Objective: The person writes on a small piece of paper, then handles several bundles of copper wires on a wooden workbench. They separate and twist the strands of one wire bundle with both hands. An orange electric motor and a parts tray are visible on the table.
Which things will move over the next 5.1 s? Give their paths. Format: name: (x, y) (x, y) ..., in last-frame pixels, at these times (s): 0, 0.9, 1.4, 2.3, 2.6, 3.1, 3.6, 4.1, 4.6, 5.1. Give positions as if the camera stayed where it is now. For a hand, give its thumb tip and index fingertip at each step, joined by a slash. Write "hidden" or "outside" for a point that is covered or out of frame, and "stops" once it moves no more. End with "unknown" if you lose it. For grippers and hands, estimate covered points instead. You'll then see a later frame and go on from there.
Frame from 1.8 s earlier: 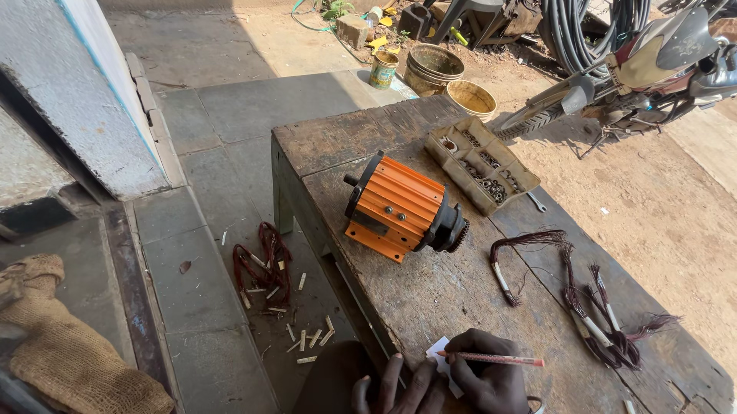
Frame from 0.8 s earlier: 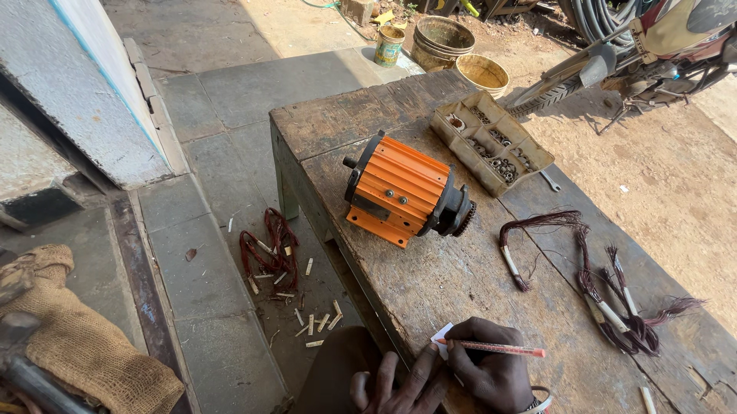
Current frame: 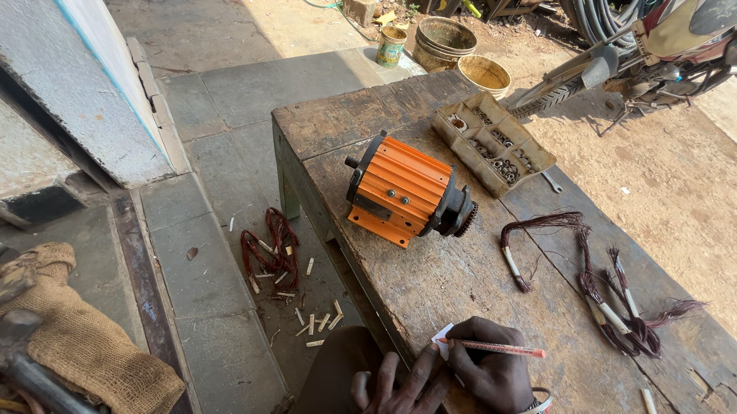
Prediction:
red patterned pen: (491, 346) (493, 345) (503, 345) (499, 349) (500, 345) (505, 344) (505, 350) (508, 338) stops
small white and pink paper: (443, 340) (444, 342) (452, 351) (448, 343) (450, 349) (454, 351) stops
left hand: (438, 386)/(443, 364) (441, 392)/(445, 365) (441, 389)/(447, 367) (439, 388)/(445, 364) (438, 388)/(444, 363) (436, 388)/(444, 363) (432, 385)/(442, 363) (435, 389)/(445, 365) (430, 379)/(437, 351) (433, 381)/(439, 351)
right hand: (452, 346)/(450, 339) (458, 343)/(454, 339) (460, 336)/(459, 327) (459, 343)/(455, 337) (459, 336)/(455, 326) (463, 331)/(457, 323) (467, 337)/(463, 329) stops

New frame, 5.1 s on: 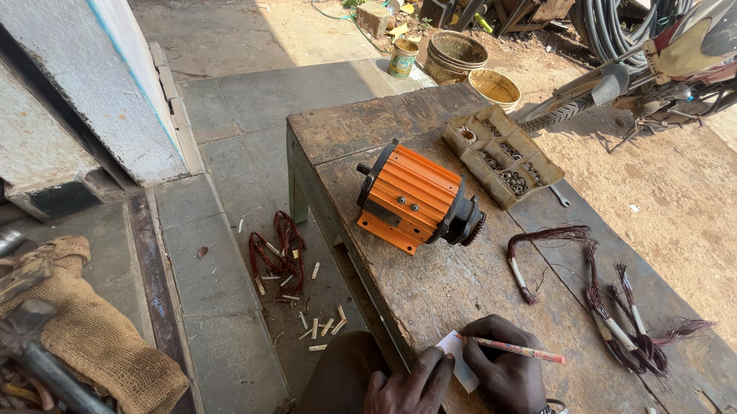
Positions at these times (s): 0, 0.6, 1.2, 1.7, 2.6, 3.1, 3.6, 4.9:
red patterned pen: (510, 347) (511, 348) (509, 349) (508, 349) (508, 351) (505, 364) (501, 357) (511, 347)
small white and pink paper: (458, 359) (457, 358) (457, 358) (456, 357) (454, 356) (449, 346) (449, 346) (460, 359)
right hand: (471, 342)/(465, 335) (469, 343)/(464, 334) (467, 342)/(463, 335) (466, 343)/(463, 337) (463, 345)/(463, 340) (461, 353)/(460, 347) (458, 351)/(459, 343) (468, 341)/(465, 334)

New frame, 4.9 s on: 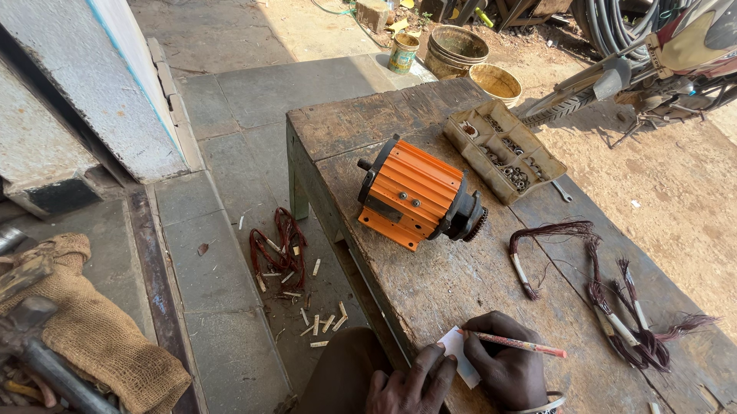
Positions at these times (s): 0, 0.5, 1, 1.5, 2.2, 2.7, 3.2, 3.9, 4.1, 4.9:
red patterned pen: (512, 343) (511, 343) (511, 343) (511, 341) (513, 344) (522, 342) (530, 296) (438, 282) (422, 269) (400, 268)
small white and pink paper: (461, 355) (460, 356) (460, 355) (460, 355) (460, 356) (463, 355) (444, 320) (421, 269) stops
left hand: (439, 391)/(445, 358) (439, 389)/(445, 359) (438, 388)/(446, 359) (439, 390)/(445, 358) (440, 390)/(447, 359) (439, 390)/(447, 359) (443, 377)/(431, 323) (390, 338)/(370, 299) (379, 361)/(361, 333) unknown
right hand: (469, 337)/(466, 330) (467, 339)/(465, 331) (470, 337)/(466, 329) (469, 337)/(467, 330) (470, 339)/(465, 332) (475, 335)/(471, 330) (515, 310)/(492, 321) (444, 320)/(449, 308) (421, 298)/(436, 288) (561, 354)/(563, 333)

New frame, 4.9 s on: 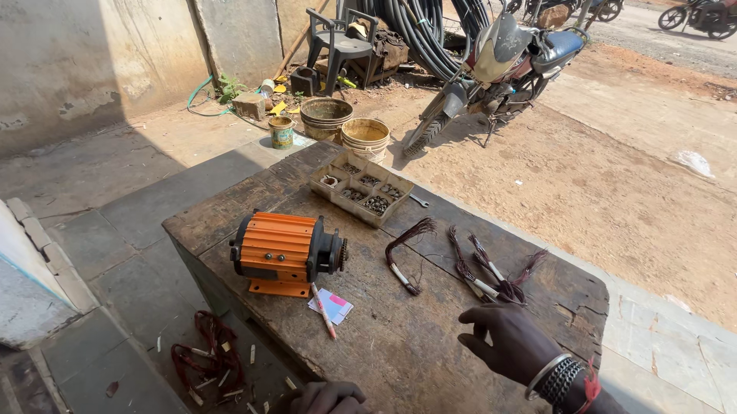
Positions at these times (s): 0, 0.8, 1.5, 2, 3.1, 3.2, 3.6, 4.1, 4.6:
U-shaped copper wire bundle with slim white sleeves: (484, 298) (484, 298) (540, 337) (512, 357) (479, 356) (479, 356) (479, 356) (479, 356) (494, 350)
U-shaped copper wire bundle with thick white sleeve: (511, 298) (548, 315) (595, 322) (559, 323) (510, 342) (511, 342) (553, 328) (591, 362) (585, 388)
long frayed copper wire bundle: (472, 279) (472, 279) (596, 309) (535, 311) (535, 311) (535, 311) (535, 311) (535, 311) (523, 306)
right hand: (461, 337)/(461, 320) (541, 302)/(542, 298) (588, 312)/(585, 297) (538, 310)/(533, 289) (497, 339)/(499, 337) (499, 337)/(500, 336) (538, 317)/(540, 317) (567, 350)/(560, 348) (520, 295)/(568, 273)

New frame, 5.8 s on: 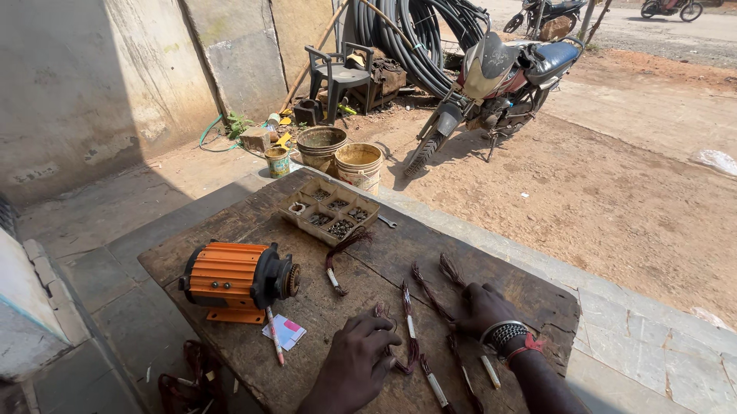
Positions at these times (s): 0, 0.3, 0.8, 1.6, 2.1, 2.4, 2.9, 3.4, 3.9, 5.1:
U-shaped copper wire bundle with slim white sleeves: (407, 367) (370, 341) (370, 341) (370, 341) (365, 369) (360, 376) (375, 373) (431, 390) (459, 368) (419, 358)
U-shaped copper wire bundle with thick white sleeve: (464, 402) (464, 402) (464, 402) (464, 402) outside (435, 377) (440, 349) (437, 342) (463, 324) (403, 356)
long frayed copper wire bundle: (458, 323) (465, 328) (468, 339) (447, 338) stops
left hand: (392, 361)/(398, 340) (434, 338)/(444, 320) (438, 354)/(453, 336) (386, 371)/(361, 335) (373, 352)/(351, 323) (367, 357)/(355, 345) (384, 362)/(318, 315) (426, 373)/(407, 342) (338, 349)/(331, 343) (352, 303)/(374, 289)
right hand: (454, 325)/(467, 297) (462, 314)/(475, 289) (485, 316)/(500, 305) (463, 400)/(474, 392) outside (455, 390)/(474, 388) (455, 361)/(466, 345) (452, 349)/(457, 337) (473, 331)/(480, 313) (420, 372)/(422, 340)

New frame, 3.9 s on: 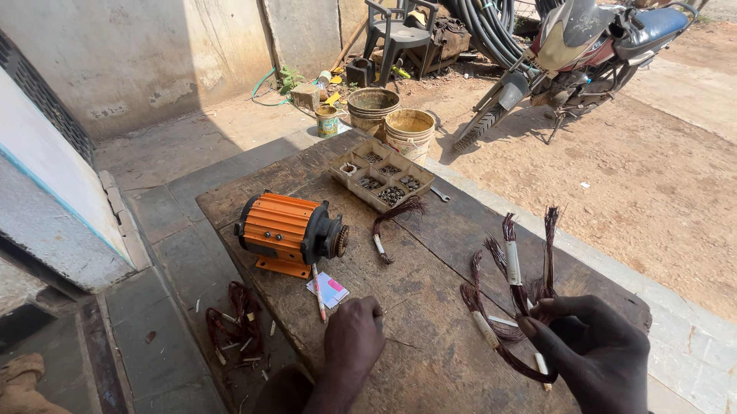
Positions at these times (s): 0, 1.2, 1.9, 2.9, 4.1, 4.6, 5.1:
U-shaped copper wire bundle with slim white sleeves: (512, 360) (470, 343) (473, 349) (496, 337) (424, 377) (421, 400) (433, 402)
U-shaped copper wire bundle with thick white sleeve: (531, 317) (462, 336) (468, 345) (556, 295) (513, 328) stops
left hand: (382, 319)/(375, 312) (409, 277)/(431, 266) (412, 284)/(437, 275) (471, 273)/(484, 276) (399, 333)/(398, 324) (397, 355)/(394, 348) (400, 356)/(400, 344)
right hand: (534, 326)/(543, 308) (470, 356)/(476, 325) (470, 356)/(484, 310) (554, 308)/(587, 274) (419, 378)/(442, 338) (433, 363)/(439, 359) (428, 359)/(431, 340)

